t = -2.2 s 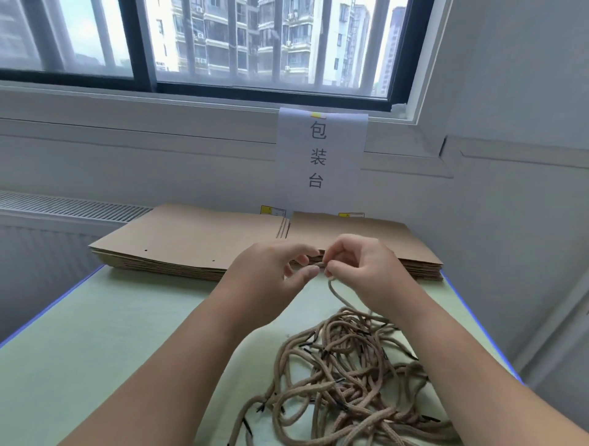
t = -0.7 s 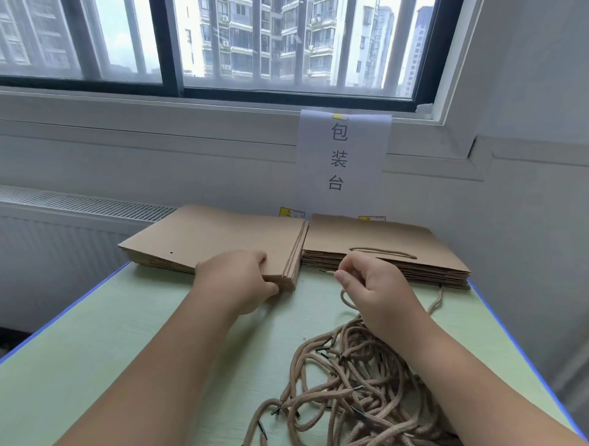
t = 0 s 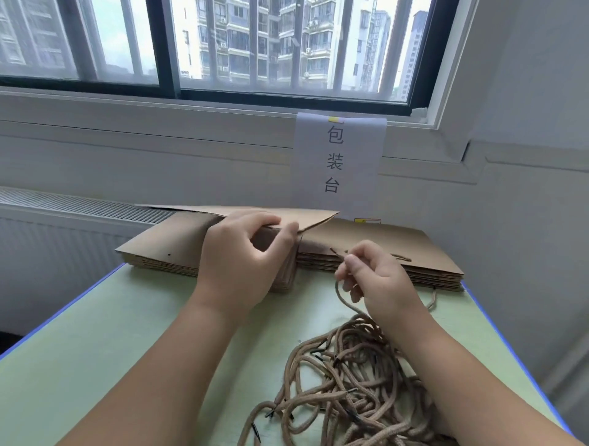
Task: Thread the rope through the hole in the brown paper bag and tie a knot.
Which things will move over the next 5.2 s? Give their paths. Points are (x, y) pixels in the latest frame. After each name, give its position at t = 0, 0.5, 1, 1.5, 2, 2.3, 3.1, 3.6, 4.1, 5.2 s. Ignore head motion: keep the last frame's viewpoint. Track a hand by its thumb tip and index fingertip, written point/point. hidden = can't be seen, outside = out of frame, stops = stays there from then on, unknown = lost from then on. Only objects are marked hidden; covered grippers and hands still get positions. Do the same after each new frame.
brown paper bag: (241, 215) (324, 194) (361, 173) (342, 165) (318, 199) (326, 206) (349, 189) (342, 182) (362, 186) (359, 192)
brown rope with black tips: (348, 303) (383, 293) (389, 306) (377, 301) (386, 229) (386, 228) (324, 223) (329, 304) (342, 212) (332, 225)
left hand: (290, 220)/(285, 224) (303, 251)/(333, 232) (277, 232)/(271, 156) (277, 211)/(255, 173) (259, 206)/(229, 164) (261, 205)/(257, 183) (287, 197)/(290, 209) (288, 205)/(289, 216) (287, 216)/(322, 195) (302, 245)/(311, 248)
right hand: (347, 258)/(344, 269) (404, 228)/(396, 238) (408, 227)/(399, 237) (396, 230)/(390, 240) (397, 232)/(391, 242) (397, 232)/(391, 243) (328, 225)/(317, 220) (313, 210)/(308, 214) (323, 204)/(322, 210) (331, 234)/(323, 247)

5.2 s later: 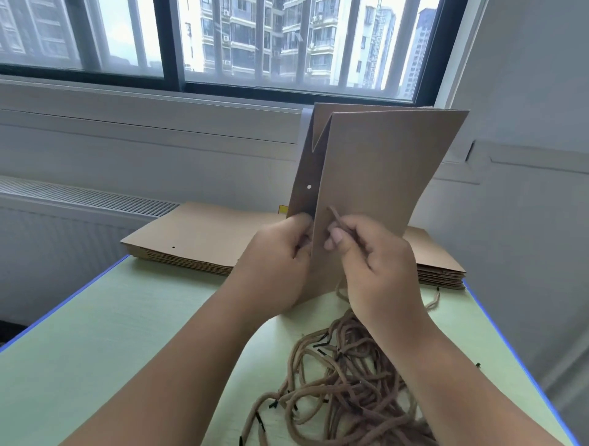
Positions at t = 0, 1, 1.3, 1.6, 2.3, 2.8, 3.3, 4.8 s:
brown paper bag: (368, 189) (369, 192) (366, 193) (376, 193) (370, 199) (387, 196) (404, 201) (393, 198)
brown rope with black tips: (339, 221) (314, 249) (324, 243) (340, 236) (344, 229) (345, 229) (326, 233) (345, 231)
left hand: (307, 240)/(317, 243) (288, 251)/(307, 254) (297, 255)/(314, 257) (298, 258)/(315, 257) (304, 262)/(322, 261) (315, 270)/(318, 274) (304, 267)/(318, 265) (312, 267)/(314, 277)
right hand: (338, 230)/(330, 243) (300, 316)/(309, 316) (301, 317)/(319, 313) (308, 285)/(303, 289) (327, 263)/(336, 277) (336, 269)/(330, 270) (333, 273)/(319, 272) (315, 266)/(349, 278)

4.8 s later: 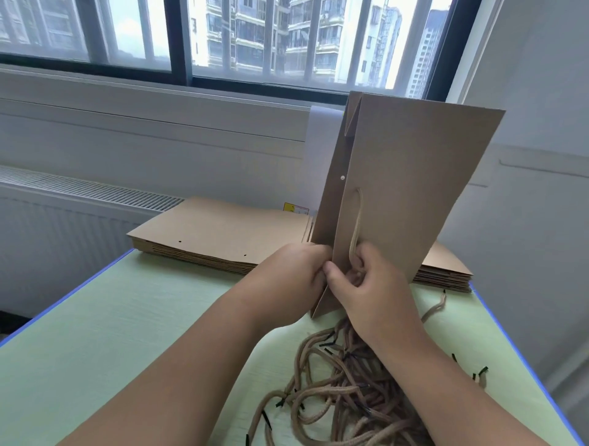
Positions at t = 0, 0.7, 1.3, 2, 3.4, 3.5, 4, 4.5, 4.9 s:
brown paper bag: (405, 198) (387, 202) (396, 196) (379, 198) (414, 147) (420, 212) (392, 183) (367, 198) (357, 195)
brown rope with black tips: (355, 230) (349, 220) (353, 219) (344, 206) (319, 194) hidden hidden hidden hidden
left hand: (321, 265)/(322, 275) (325, 227)/(329, 243) (311, 214)/(319, 231) (343, 230)/(346, 245) (286, 192)/(321, 188) (286, 192)/(316, 200) (309, 217)/(327, 198) (298, 212)/(307, 219) (301, 210)/(298, 222)
right hand: (325, 264)/(358, 277) (334, 270)/(351, 280) (334, 278)/(341, 270) (314, 270)/(327, 263) (485, 204)/(471, 198) (505, 188)/(469, 193) (472, 221)/(493, 173) (432, 243)/(428, 215) (388, 302)/(368, 279)

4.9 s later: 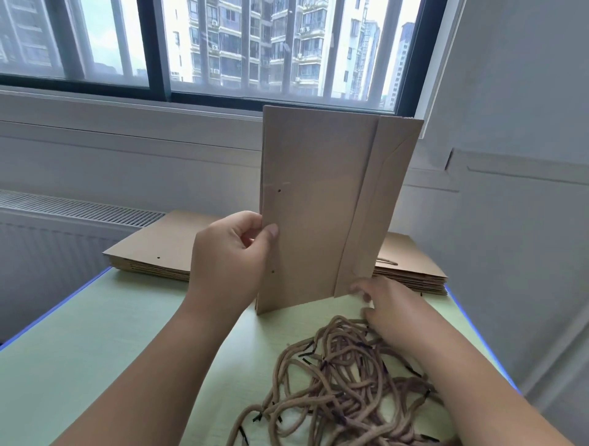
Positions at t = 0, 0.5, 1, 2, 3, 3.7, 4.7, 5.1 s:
brown paper bag: (327, 207) (329, 207) (330, 208) (333, 207) (324, 198) (336, 197) (331, 214) (315, 216)
brown rope with black tips: hidden hidden hidden hidden hidden hidden (286, 204) (268, 197)
brown rope with black tips: (352, 321) (351, 321) (355, 323) (330, 305) (309, 297) (303, 288) (304, 290) (283, 249)
left hand: (273, 224)/(272, 235) (273, 225)/(273, 235) (269, 227)/(273, 234) (271, 218)/(284, 208) (268, 225)/(299, 188) (298, 215)/(308, 217) (292, 243)/(302, 248) (272, 256)/(289, 261)
right hand: (366, 308)/(347, 287) (361, 313)/(360, 319) (376, 324)/(370, 318) (340, 254)/(337, 254) (299, 203)/(302, 210) (319, 222)/(318, 221) (312, 252)/(309, 257) (301, 295)/(307, 306)

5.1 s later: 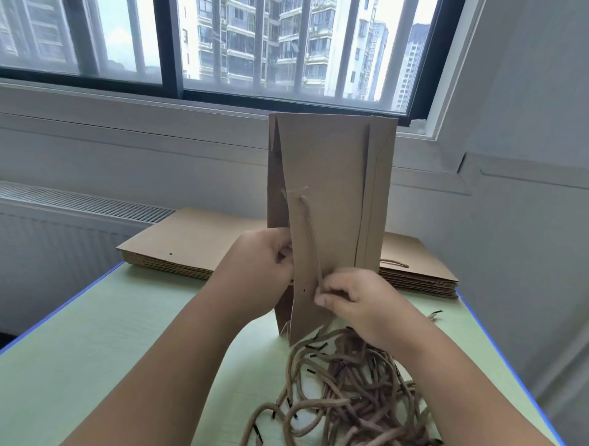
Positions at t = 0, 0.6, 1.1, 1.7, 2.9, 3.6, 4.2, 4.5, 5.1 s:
brown paper bag: (331, 216) (335, 217) (339, 216) (340, 215) (350, 217) (358, 217) (366, 217) (362, 216) (371, 216)
brown rope with black tips: (284, 196) (293, 211) (298, 213) (298, 208) (313, 217) (318, 205) (338, 208) (332, 207) (344, 209)
brown rope with black tips: (314, 248) (348, 235) (344, 236) (341, 238) (356, 235) (356, 233) (345, 238) (341, 236) (352, 237)
left hand: (287, 255)/(305, 261) (293, 266)/(302, 280) (291, 271)/(304, 283) (288, 283)/(313, 298) (299, 289)/(312, 312) (300, 268)/(323, 282) (311, 246)/(314, 243) (314, 245)/(313, 243) (331, 248)/(314, 215)
right hand: (314, 295)/(320, 306) (323, 296)/(322, 294) (309, 295)/(317, 300) (312, 296)/(323, 295) (316, 282)/(347, 280) (325, 281)/(347, 280) (325, 279)/(339, 277) (323, 277)/(341, 279) (330, 277)/(350, 279)

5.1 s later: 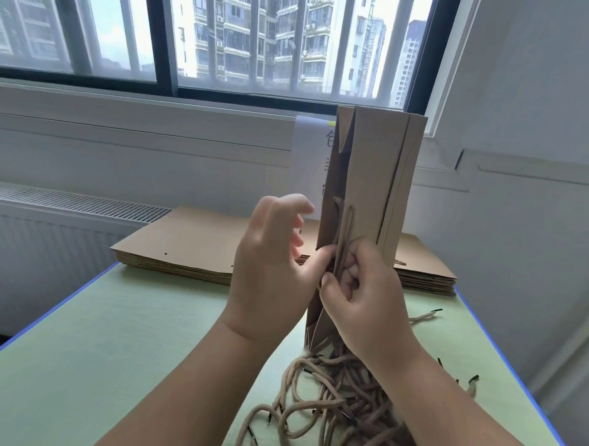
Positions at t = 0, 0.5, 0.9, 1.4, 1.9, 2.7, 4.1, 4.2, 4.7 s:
brown paper bag: (366, 213) (378, 210) (365, 210) (420, 185) (413, 194) (338, 250) (373, 244) stops
brown rope with black tips: (339, 206) (345, 202) (336, 207) (389, 194) hidden hidden (377, 257) stops
brown rope with black tips: (347, 235) (355, 231) (349, 232) (379, 223) (371, 192) (341, 217) hidden hidden hidden
left hand: (327, 247)/(308, 213) (326, 262)/(335, 246) (330, 249)/(317, 268) (344, 274)/(347, 280) (302, 200)/(313, 196) (319, 211)/(311, 191) (322, 256)/(333, 252) (322, 256)/(333, 252) (325, 258)/(328, 248)
right hand: (326, 276)/(345, 278) (330, 267)/(348, 274) (329, 271)/(346, 276) (351, 257)/(361, 261) (402, 218)/(408, 203) (364, 217)/(364, 202) (436, 271)/(421, 264) (434, 271)/(423, 263) (436, 270)/(426, 263)

